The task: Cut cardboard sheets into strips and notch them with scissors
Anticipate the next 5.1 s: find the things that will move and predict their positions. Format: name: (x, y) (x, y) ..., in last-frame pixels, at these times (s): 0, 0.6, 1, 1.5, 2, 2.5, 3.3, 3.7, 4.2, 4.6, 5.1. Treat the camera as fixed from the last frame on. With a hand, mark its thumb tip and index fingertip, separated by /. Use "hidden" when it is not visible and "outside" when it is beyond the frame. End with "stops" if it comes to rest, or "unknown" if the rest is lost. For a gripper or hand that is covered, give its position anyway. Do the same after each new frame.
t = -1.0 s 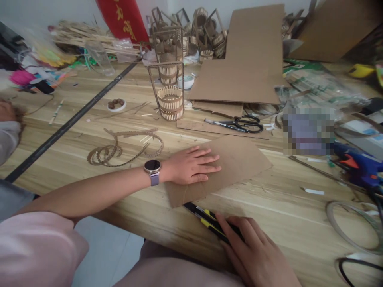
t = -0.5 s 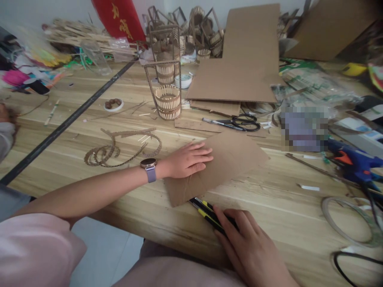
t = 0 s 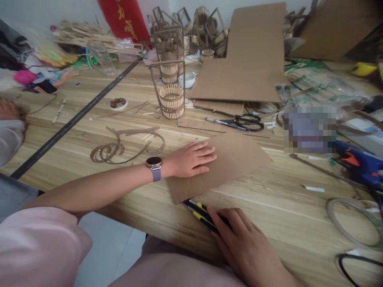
black and yellow utility knife: (211, 221) (206, 220) (199, 233) (225, 223) (234, 226) stops
small brown cardboard sheet: (220, 163) (220, 163) (220, 163) (220, 165) (226, 155) (248, 124) (228, 133) stops
thin straight cardboard strip: hidden hidden hidden hidden (215, 180) (211, 178) (262, 120) (236, 141) (219, 139) (218, 137) (213, 137)
left hand: (208, 170)/(215, 158) (208, 171)/(215, 158) (207, 170)/(215, 158) (206, 194)/(223, 157) (203, 168)/(227, 161) (223, 142)/(240, 135) (253, 188)/(241, 186) (253, 181)/(238, 191) (236, 167)/(227, 180) (236, 169)/(226, 181) (236, 169)/(226, 185)
right hand: (216, 228)/(207, 208) (213, 230)/(203, 210) (213, 234)/(199, 218) (239, 222)/(229, 202) (260, 165)/(273, 139) (252, 178)/(249, 183) (253, 158)/(243, 169) (239, 164)/(230, 168) (232, 184)/(229, 182) (233, 182)/(228, 183) (236, 181)/(228, 180)

